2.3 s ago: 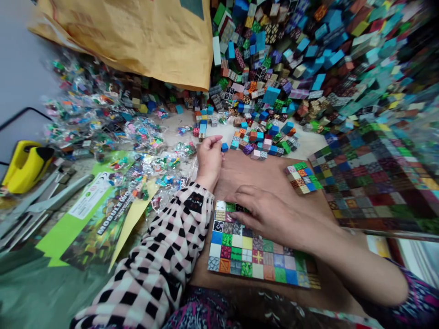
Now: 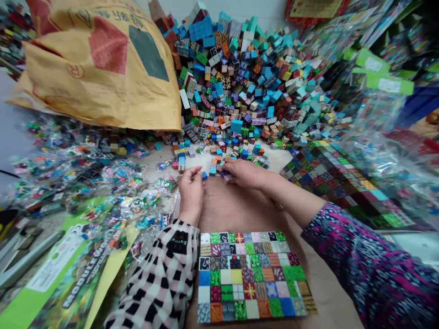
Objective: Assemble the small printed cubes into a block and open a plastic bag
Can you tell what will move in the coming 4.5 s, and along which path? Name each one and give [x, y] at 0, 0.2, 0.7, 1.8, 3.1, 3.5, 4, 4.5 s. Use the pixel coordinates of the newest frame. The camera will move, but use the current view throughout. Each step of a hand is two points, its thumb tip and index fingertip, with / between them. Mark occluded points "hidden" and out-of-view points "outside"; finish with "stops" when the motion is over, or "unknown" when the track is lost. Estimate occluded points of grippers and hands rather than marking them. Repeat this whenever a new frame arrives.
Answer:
single blue cube: [204, 175] [203, 176] [204, 175] [212, 178] [214, 178] [213, 178] [211, 176] [210, 175]
purple and white cube cluster: [228, 175] [227, 179] [228, 190] stops
orange and cyan cube pair: hidden hidden [230, 163] [230, 171] [235, 186] stops
dark red and pink cube pair: hidden hidden hidden hidden [243, 164] [240, 161] [241, 163] [239, 182]
left hand: [200, 173]/[201, 167] [199, 173]/[199, 167] [205, 178]/[203, 170] [210, 183]/[215, 173] [213, 183]/[217, 172] [212, 182]/[216, 172] [208, 180]/[212, 170] [209, 179]/[212, 171]
right hand: [230, 180]/[221, 176] [229, 185]/[221, 176] [229, 202]/[222, 186] [232, 175]/[231, 173] [239, 167]/[240, 165] [236, 166]/[239, 160] [241, 170]/[236, 164] [232, 184]/[230, 179]

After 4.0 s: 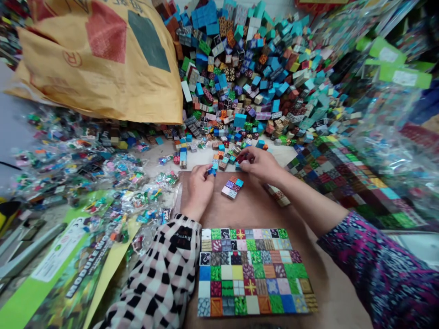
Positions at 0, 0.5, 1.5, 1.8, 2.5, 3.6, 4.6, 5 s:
purple and white cube cluster: [230, 189] [230, 189] [234, 198] [234, 199] [232, 200] [239, 238] stops
orange and cyan cube pair: [237, 181] [237, 181] [243, 192] [244, 193] [243, 199] [254, 237] stops
dark red and pink cube pair: [244, 158] [241, 178] [248, 189] hidden hidden hidden hidden [262, 238]
right hand: [243, 166]/[238, 160] [234, 180]/[232, 174] [236, 204]/[239, 184] [251, 207]/[235, 188] [242, 207]/[235, 196] [255, 245]/[248, 236] [233, 241]/[228, 222] [261, 219]/[246, 203]

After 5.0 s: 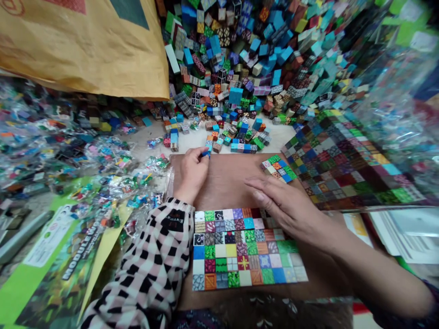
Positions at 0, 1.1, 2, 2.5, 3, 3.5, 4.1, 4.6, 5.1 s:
single blue cube: [204, 152] [203, 152] [202, 153] [204, 154] [195, 154] [195, 154] [194, 153] [194, 154] [206, 158]
light blue and pink cube strip: [244, 147] [244, 147] [244, 147] [238, 147] [232, 149] [231, 146] [231, 169] stops
left hand: [205, 157]/[209, 149] [204, 156]/[207, 148] [201, 154]/[204, 147] [205, 158]/[207, 150] [195, 157]/[198, 147] [196, 156]/[199, 147] [195, 156]/[200, 147] [195, 155]/[200, 146] [206, 160]/[212, 149]
right hand: [255, 200]/[240, 185] [226, 269]/[223, 214] [251, 161]/[244, 150] [244, 149]/[244, 146] [236, 152]/[237, 148] [233, 152]/[234, 148] [227, 150]/[228, 146] [222, 145]/[219, 137] [230, 152]/[223, 145]

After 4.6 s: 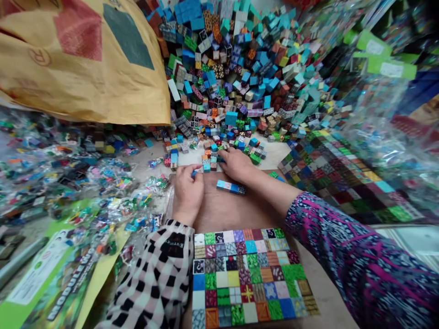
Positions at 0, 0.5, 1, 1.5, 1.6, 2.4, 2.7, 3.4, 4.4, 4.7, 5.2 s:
single blue cube: [194, 174] [206, 176] [209, 175] [217, 174] [220, 175] [221, 179] hidden hidden hidden hidden hidden
light blue and pink cube strip: [231, 187] [231, 187] [231, 187] [231, 187] [231, 187] [226, 187] [224, 189] [217, 196] stops
blue, teal and black cube strip: [229, 163] [230, 166] [219, 175] [226, 176] [228, 177] [229, 181] [227, 183] [221, 190] stops
grey and brown cube strip: hidden hidden hidden [216, 162] [216, 162] [216, 162] [216, 162] [216, 162] [223, 172] [219, 178] [216, 181]
left hand: [195, 174]/[200, 166] [206, 179]/[212, 168] [207, 182]/[215, 166] [207, 180]/[213, 161] [207, 179]/[213, 161] [213, 191]/[222, 169] [213, 185]/[221, 169] [201, 168]/[205, 165] stops
right hand: [221, 163]/[218, 156] [229, 170]/[222, 163] [222, 178]/[209, 174] [222, 177]/[216, 172] [225, 177]/[220, 174] [226, 195]/[223, 178] [223, 192]/[217, 175] [218, 172]/[217, 167] [230, 181]/[215, 166] [230, 185]/[210, 172] [222, 191]/[207, 179]

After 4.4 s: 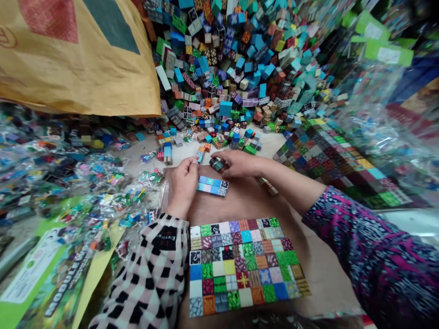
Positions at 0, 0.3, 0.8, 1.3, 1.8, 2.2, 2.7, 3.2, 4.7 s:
grey and brown cube strip: [217, 164] [214, 171] [211, 175] [207, 174] [211, 174] [212, 174] [215, 174] [217, 171] [215, 174]
left hand: [195, 161]/[199, 159] [196, 160]/[200, 159] [198, 161]/[201, 160] [198, 162]/[202, 161] [197, 163]/[202, 162] [202, 166]/[205, 161] [207, 169]/[211, 166] stops
right hand: [225, 173]/[209, 159] [225, 177]/[204, 165] [217, 184]/[201, 173] [212, 192]/[203, 171] [215, 195]/[219, 175] [216, 194]/[217, 174] [216, 193]/[212, 170] [216, 174]/[214, 160] [225, 154]/[220, 154]

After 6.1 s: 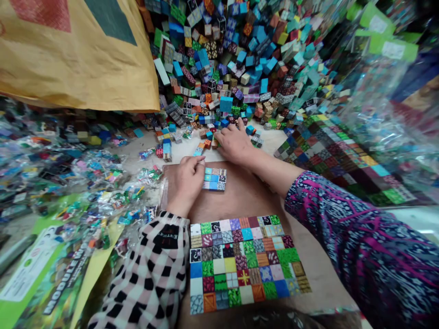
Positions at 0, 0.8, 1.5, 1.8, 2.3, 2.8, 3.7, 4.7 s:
green, orange and maroon cube cluster: [218, 139] [229, 159] [239, 169] [239, 173] [243, 174] stops
right hand: [219, 145]/[213, 139] [227, 166]/[226, 156] [233, 177]/[234, 168] [233, 181]/[234, 172] [237, 160]/[236, 152] [254, 135]/[253, 129] [242, 145]/[237, 133] [237, 145]/[233, 139]

